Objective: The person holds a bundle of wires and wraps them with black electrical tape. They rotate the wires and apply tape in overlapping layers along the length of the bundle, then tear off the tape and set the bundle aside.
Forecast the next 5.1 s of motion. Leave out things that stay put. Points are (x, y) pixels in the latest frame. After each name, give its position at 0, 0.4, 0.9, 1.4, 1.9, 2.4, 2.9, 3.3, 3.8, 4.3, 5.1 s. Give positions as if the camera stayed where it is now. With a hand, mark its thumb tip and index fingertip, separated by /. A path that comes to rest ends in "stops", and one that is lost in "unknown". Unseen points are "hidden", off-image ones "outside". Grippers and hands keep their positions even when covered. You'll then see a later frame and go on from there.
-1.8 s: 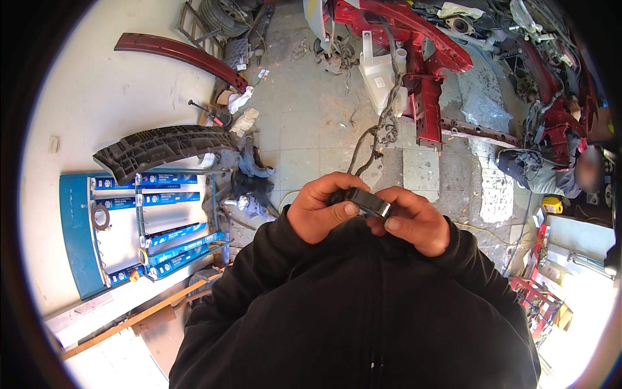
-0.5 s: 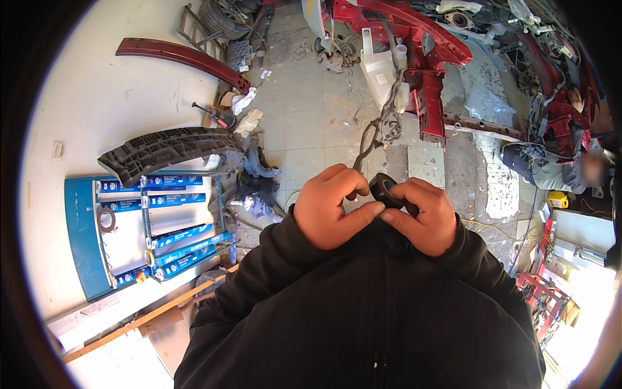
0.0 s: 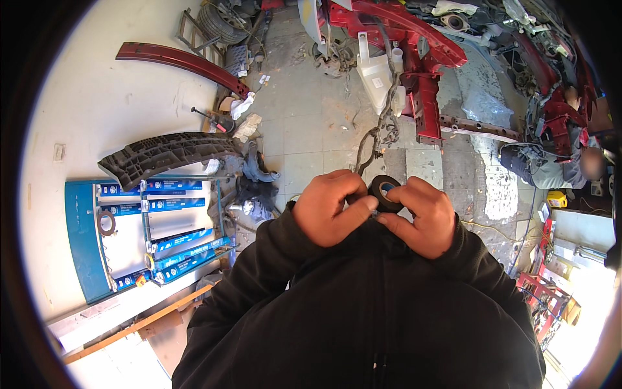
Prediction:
black electrical tape roll: (386, 193) (389, 197) (389, 202) (390, 203) (389, 211) (386, 210) (388, 209) (386, 209) (385, 195) (396, 188) (395, 192)
black wiring harness: (362, 168) (368, 173) (373, 177) (362, 187) (375, 174) (371, 174) stops
left hand: (368, 204)/(357, 202) (370, 206)/(362, 203) (370, 214)/(360, 211) (383, 213)/(380, 194) (377, 220)/(385, 198) (372, 220)/(382, 198) (373, 219)/(381, 197) (373, 219)/(381, 196) (368, 202)/(374, 181) (378, 201)/(380, 189) (372, 207)/(372, 198)
right hand: (386, 220)/(393, 199) (389, 223)/(394, 200) (390, 228)/(392, 205) (400, 223)/(393, 213) (403, 218)/(392, 214) (402, 218)/(391, 216) (409, 213)/(392, 214) (404, 213)/(392, 214) (395, 218)/(394, 206) (392, 215)/(402, 198) (392, 216)/(403, 202)

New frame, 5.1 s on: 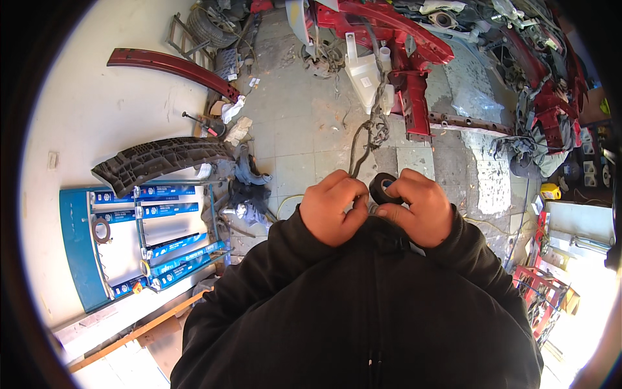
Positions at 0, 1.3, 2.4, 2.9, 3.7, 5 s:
black wiring harness: (357, 169) (357, 162) (357, 168) (363, 172) (348, 162) (370, 179)
left hand: (363, 204)/(362, 196) (364, 195)/(367, 189) (369, 200)/(371, 186) (369, 201)/(365, 196) (357, 191)/(362, 179) (372, 214)/(365, 208)
right hand: (383, 213)/(393, 199) (396, 206)/(395, 202) (392, 204)/(392, 202) (391, 194)/(384, 198) (407, 176)/(391, 192) (387, 204)/(387, 201)

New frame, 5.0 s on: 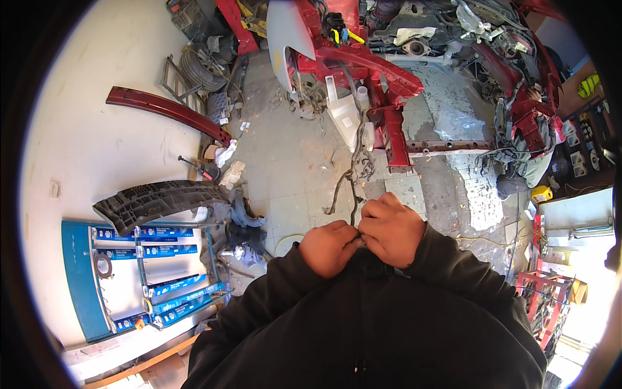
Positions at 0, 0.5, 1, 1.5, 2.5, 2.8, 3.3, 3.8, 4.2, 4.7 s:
black electrical tape roll: hidden hidden hidden hidden hidden hidden (338, 250) (334, 256) (330, 255) (320, 253)
black wiring harness: (354, 214) (351, 217) (358, 219) (355, 222) (343, 207) (326, 228) (317, 246) (323, 244) (322, 243) (327, 240)
left hand: (359, 245)/(352, 241) (351, 246)/(348, 244) (301, 221)/(310, 222) (297, 222)/(308, 224) (336, 229)/(333, 221) (315, 246)/(316, 248) (317, 263)/(307, 255) (322, 269)/(309, 255) (320, 267)/(314, 252) (324, 259)/(320, 257)
right hand: (370, 234)/(370, 232) (385, 213)/(383, 211) (365, 240)/(365, 239) (365, 239)/(365, 238) (347, 236)/(344, 233) (342, 236)/(340, 235) (334, 244)/(328, 245) (334, 261)/(343, 249) (331, 262)/(339, 253) (327, 258)/(330, 263)

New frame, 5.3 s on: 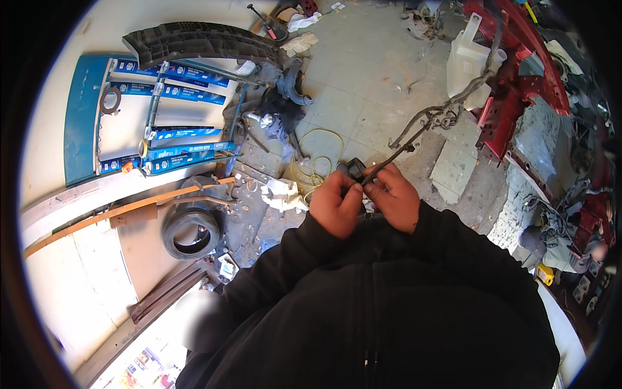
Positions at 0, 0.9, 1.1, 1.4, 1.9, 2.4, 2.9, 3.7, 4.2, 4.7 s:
black electrical tape roll: (354, 170) (379, 188) (375, 186) (368, 182) (349, 176) (381, 173) (373, 201) (358, 165) (375, 160) (374, 202)
black wiring harness: (383, 165) (383, 166) (389, 170) (387, 169) (382, 170) (401, 156) (383, 172) (383, 163) (401, 136) (376, 167)
left hand: (361, 188)/(352, 191) (360, 182)/(362, 189) (366, 190)/(364, 196) (360, 192)/(361, 199) (357, 198)/(361, 207) (359, 194)/(362, 184) (359, 191)/(356, 190) (357, 193)/(360, 197) (349, 190)/(356, 178) (357, 189)/(354, 188)
right hand: (367, 186)/(364, 179) (389, 193)/(381, 191) (378, 195)/(377, 201) (373, 194)/(363, 183) (368, 190)/(368, 179) (401, 184)/(385, 183) (373, 188)/(367, 197) (376, 186)/(377, 175) (375, 181)/(369, 167) (371, 183)/(365, 195)

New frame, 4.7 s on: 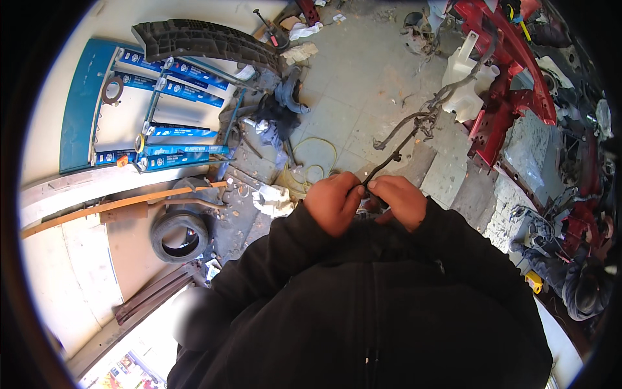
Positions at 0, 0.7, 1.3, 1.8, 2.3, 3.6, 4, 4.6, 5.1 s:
black electrical tape roll: (374, 202) (338, 174) (373, 186) (371, 193) (348, 176) (373, 204) (346, 174) (359, 161) (366, 195)
black wiring harness: (377, 169) (368, 167) (375, 162) (376, 163) (368, 169) (377, 174) (372, 167) (381, 151) (372, 166)
left hand: (359, 189)/(356, 188) (342, 193)/(351, 205) (352, 186)/(353, 175) (357, 182)/(353, 179) (349, 190)/(346, 197) (360, 193)/(355, 188) (353, 192)/(356, 200) (352, 189)/(355, 177) (355, 184)/(352, 177)
right hand: (372, 184)/(365, 197) (352, 187)/(350, 172) (372, 192)/(372, 193) (366, 178)/(368, 195) (356, 189)/(353, 183) (370, 190)/(371, 195) (361, 185)/(358, 176) (382, 178)/(375, 180) (366, 177)/(362, 191)

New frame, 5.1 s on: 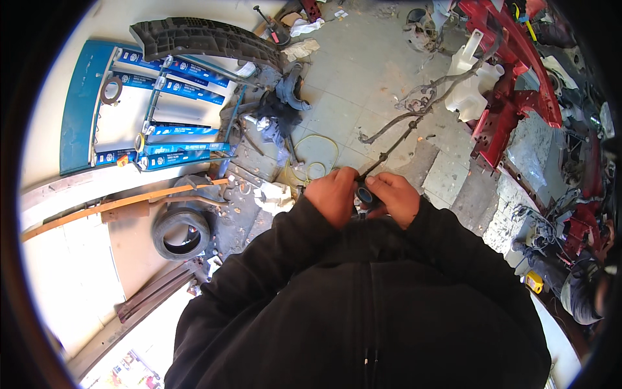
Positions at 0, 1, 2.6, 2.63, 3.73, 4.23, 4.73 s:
black electrical tape roll: (367, 196) (354, 170) (368, 177) (368, 172) (357, 173) (387, 195) (382, 203)
black wiring harness: (373, 167) (382, 167) (391, 173) (391, 170) (383, 169) stops
left hand: (356, 185)/(353, 178) (357, 193)/(360, 197) (362, 192)/(371, 193) (362, 191)/(371, 188) (363, 191)/(369, 199) (366, 191)/(373, 171) (368, 183)/(365, 181)
right hand: (367, 178)/(363, 192) (366, 181)/(371, 166) (379, 175)/(373, 163) (381, 174)/(376, 164) (372, 183)/(367, 173) (392, 174)/(384, 182) (380, 186)/(373, 186)

